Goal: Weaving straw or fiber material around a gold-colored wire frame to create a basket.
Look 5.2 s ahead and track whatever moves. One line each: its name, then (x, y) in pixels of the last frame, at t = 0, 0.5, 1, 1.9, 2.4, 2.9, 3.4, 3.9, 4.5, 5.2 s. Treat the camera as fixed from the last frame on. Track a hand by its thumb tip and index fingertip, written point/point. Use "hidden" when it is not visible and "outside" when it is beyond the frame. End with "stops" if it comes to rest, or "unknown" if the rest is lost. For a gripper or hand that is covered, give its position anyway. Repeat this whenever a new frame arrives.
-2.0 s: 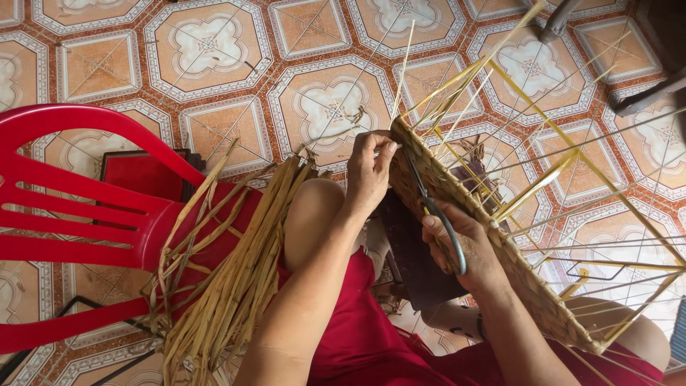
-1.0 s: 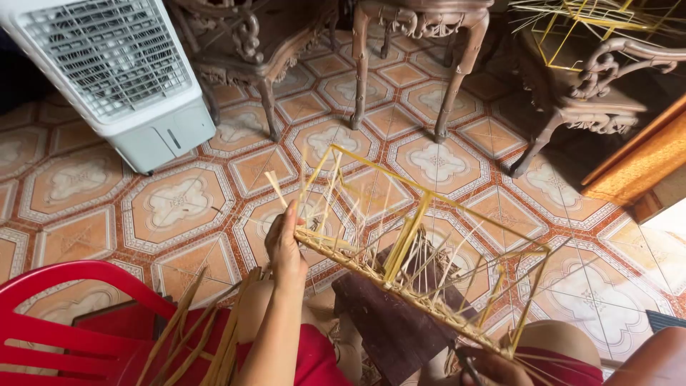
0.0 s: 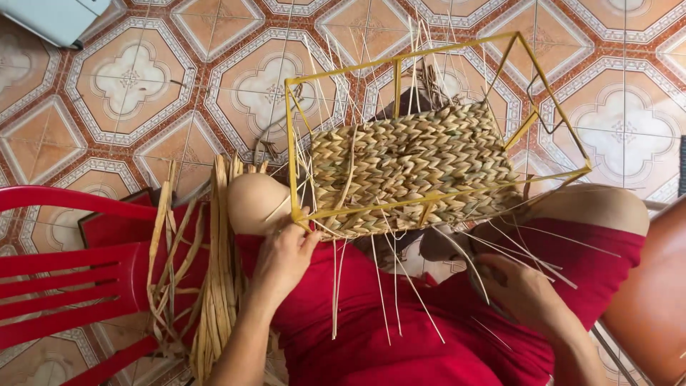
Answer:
woven basket on gold wire frame: (413, 166) (398, 147) (418, 142) (399, 165) (400, 164) (401, 163) (401, 169) (397, 172) (402, 168) (396, 169)
scissors: (474, 263) (501, 302) (497, 238) (491, 148) (485, 142) (484, 144) (492, 144) (495, 147) (478, 141) (510, 148)
left hand: (319, 232)/(309, 214) (294, 201)/(295, 195) (402, 220)/(402, 189) (451, 134)/(445, 127) (453, 120)/(447, 124) (451, 119)/(447, 123) (435, 112)/(431, 115) (448, 123)/(447, 121) (450, 119)/(451, 118) (457, 125)/(453, 127)
right hand: (482, 277)/(482, 256) (522, 319)/(501, 282) unknown

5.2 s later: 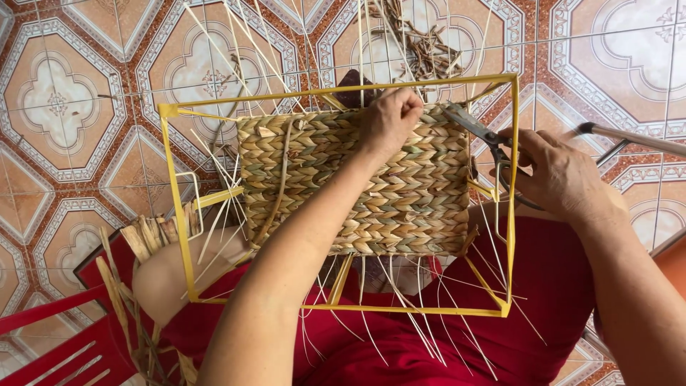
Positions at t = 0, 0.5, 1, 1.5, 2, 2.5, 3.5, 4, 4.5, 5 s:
woven basket on gold wire frame: (354, 182) (352, 180) (348, 178) (350, 178) (349, 178) (352, 174) (351, 172) (350, 168) (356, 167) (352, 160)
scissors: (489, 137) (472, 134) (496, 153) (489, 154) (486, 157) (511, 164) (489, 166) (498, 165) (489, 169) (509, 205)
left hand: (421, 108)/(415, 113) (425, 102)/(422, 105) (429, 129)/(425, 124) (428, 126)/(424, 124) (433, 124)/(424, 126) (429, 149)/(429, 148) (429, 146)/(431, 151) (419, 153)/(426, 146) (439, 136)/(428, 140) (428, 159)/(430, 161)
right hand: (500, 166)/(505, 138) (486, 163)/(483, 128) (523, 183)/(516, 148) (508, 185)/(503, 150) (502, 183)/(497, 149) (540, 194)/(531, 157) (513, 200)/(500, 167) (529, 201)/(520, 159) (515, 200)/(504, 166) (540, 246)/(535, 199)

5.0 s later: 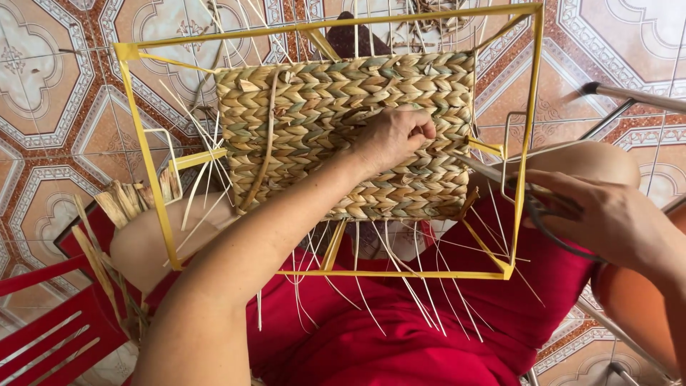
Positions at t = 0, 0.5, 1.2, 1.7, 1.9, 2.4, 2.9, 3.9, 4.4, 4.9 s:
woven basket on gold wire frame: (345, 139) (345, 138) (346, 133) (344, 131) (347, 131) (345, 129) (346, 129) (348, 125) (349, 125) (358, 115)
scissors: (508, 184) (488, 173) (474, 186) (467, 183) (472, 185) (465, 185) (434, 181) (455, 190) (454, 185) (587, 245)
left hand: (425, 138)/(427, 140) (417, 142)/(431, 145) (407, 156)/(412, 155) (406, 157)/(414, 157) (408, 174)/(407, 156) (395, 161)/(392, 157) (394, 168)/(389, 162) (397, 169)/(393, 158) (402, 165)/(397, 162) (388, 165)/(391, 170)
right hand: (539, 226)/(535, 177) (507, 210)/(500, 177) (504, 216)/(485, 179) (482, 213)/(473, 177) (493, 219)/(480, 172) (494, 219)/(476, 174) (469, 206)/(436, 165) (481, 218)/(463, 177) (479, 211)/(461, 173) (601, 285)/(587, 250)

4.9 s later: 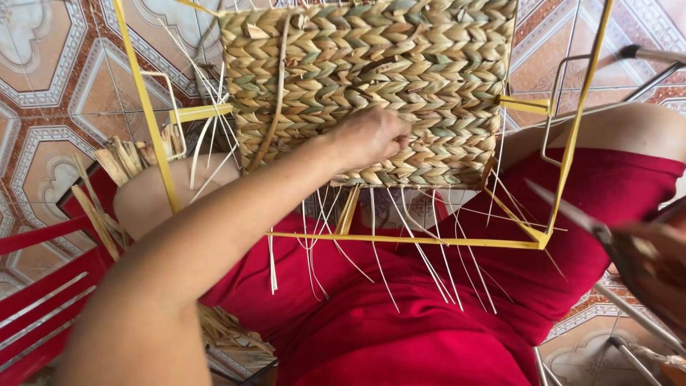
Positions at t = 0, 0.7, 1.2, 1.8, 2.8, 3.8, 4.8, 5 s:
woven basket on gold wire frame: (364, 94) (362, 89) (365, 89) (367, 90) (377, 95) (377, 90) (378, 97) (377, 97)
scissors: (598, 231) (493, 241) (450, 209) (440, 213) (509, 249) (609, 231) (450, 93) (450, 93)
left hand: (394, 147)/(398, 152) (400, 148)/(405, 148) (399, 161)/(406, 159) (402, 161)/(402, 166) (512, 145)/(491, 144) (403, 51)/(406, 40) (420, 54)/(407, 56) (420, 47)/(411, 51)
right hand: (611, 271)/(597, 236) (515, 271)/(518, 225) (460, 251)/(460, 205) (442, 249)/(449, 204) (500, 283)/(526, 253) (539, 249)/(566, 186) (447, 136)/(470, 85) (449, 134)/(465, 87)

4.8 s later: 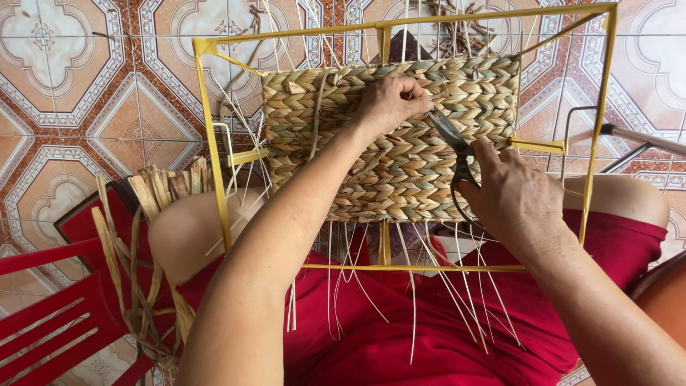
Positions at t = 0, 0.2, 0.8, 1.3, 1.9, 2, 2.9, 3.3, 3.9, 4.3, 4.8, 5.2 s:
scissors: (461, 148) (461, 148) (464, 151) (454, 146) (450, 148) (450, 147) (447, 145) (470, 176) (456, 165) (468, 173) (440, 150) (426, 150)
left hand: (433, 109)/(421, 108) (434, 103)/(425, 105) (427, 101)/(424, 101) (420, 103)/(418, 100) (423, 99)/(420, 99) (422, 99)/(419, 99) (419, 90)/(417, 90) (411, 114)/(416, 113) (414, 137)/(423, 142) (400, 107)/(399, 113) (399, 111)/(393, 110) (401, 115)/(395, 111)
right hand: (456, 187)/(479, 143) (458, 184)/(475, 144) (462, 195)/(484, 145) (452, 183)/(470, 139) (450, 178)/(465, 140) (452, 178)/(466, 139) (451, 176)/(464, 138) (475, 212)/(478, 165) (455, 200)/(465, 167) (469, 208)/(479, 169) (448, 188)/(457, 147) (432, 184)/(433, 141)

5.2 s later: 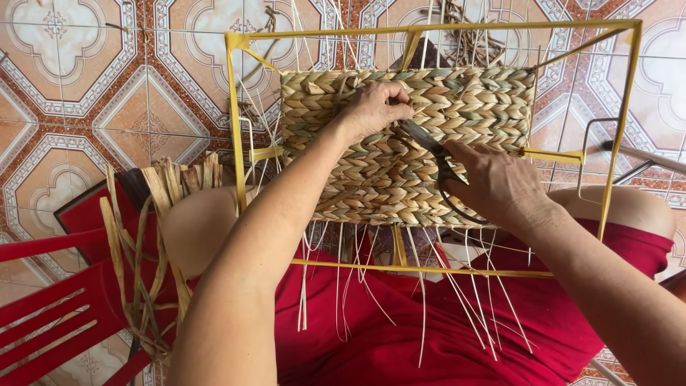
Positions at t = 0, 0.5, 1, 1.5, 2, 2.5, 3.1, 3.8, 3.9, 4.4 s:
woven basket on gold wire frame: (407, 146) (406, 146) (408, 147) (405, 149) (403, 152) (410, 153) (415, 156) (422, 155) stops
scissors: (438, 151) (458, 149) (444, 144) (473, 128) (458, 123) (409, 125) (400, 118) (382, 109) (382, 108) (383, 125)
left hand: (413, 115)/(407, 112) (404, 99)/(401, 99) (411, 107)/(406, 111) (374, 89)/(368, 99) (346, 83)/(340, 91) (328, 91)/(322, 88) (356, 84)/(356, 78) (355, 83)/(349, 81) (357, 80)/(351, 80) (336, 52)/(336, 55)
right hand: (443, 185)/(446, 143) (459, 181)/(464, 140) (447, 173)/(449, 132) (469, 160)/(477, 128) (456, 150)/(466, 117) (415, 162)/(425, 126) (409, 155)/(418, 110) (389, 148)/(397, 100) (389, 148)/(395, 100) (396, 156)/(397, 110)

